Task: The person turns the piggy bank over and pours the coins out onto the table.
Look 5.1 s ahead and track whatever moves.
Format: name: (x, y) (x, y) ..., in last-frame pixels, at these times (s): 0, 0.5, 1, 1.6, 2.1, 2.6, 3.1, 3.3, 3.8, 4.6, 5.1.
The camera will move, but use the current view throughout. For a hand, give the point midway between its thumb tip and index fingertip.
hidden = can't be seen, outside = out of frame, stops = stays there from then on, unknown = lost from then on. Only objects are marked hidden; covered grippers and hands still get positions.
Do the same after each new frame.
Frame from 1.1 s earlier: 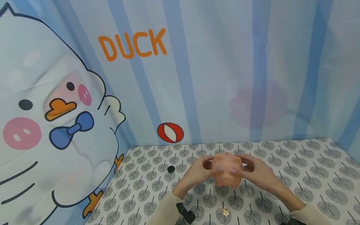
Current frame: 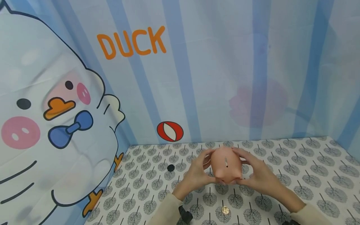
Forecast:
gold coin: hidden hidden hidden hidden hidden hidden hidden hidden (225, 186) (211, 213) (211, 213)
left hand: (217, 161) (215, 156) (215, 154) (217, 156) (215, 158) (216, 160) (215, 159) (216, 156) (217, 157) (216, 156) (216, 160)

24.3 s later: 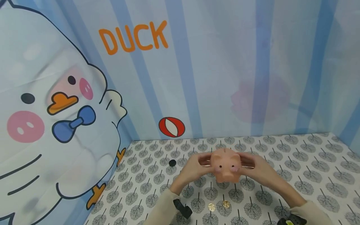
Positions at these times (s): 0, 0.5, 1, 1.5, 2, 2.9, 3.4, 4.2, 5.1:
pink piggy bank: (226, 165) (226, 164) (225, 164) (226, 166) (225, 169) (200, 169) (188, 172) (183, 172) (183, 172)
left hand: (215, 157) (215, 159) (214, 160) (215, 162) (214, 163) (193, 162) (181, 165) (176, 164) (174, 159)
right hand: (229, 156) (229, 160) (228, 160) (229, 162) (226, 163) (204, 162) (192, 166) (187, 164) (195, 154)

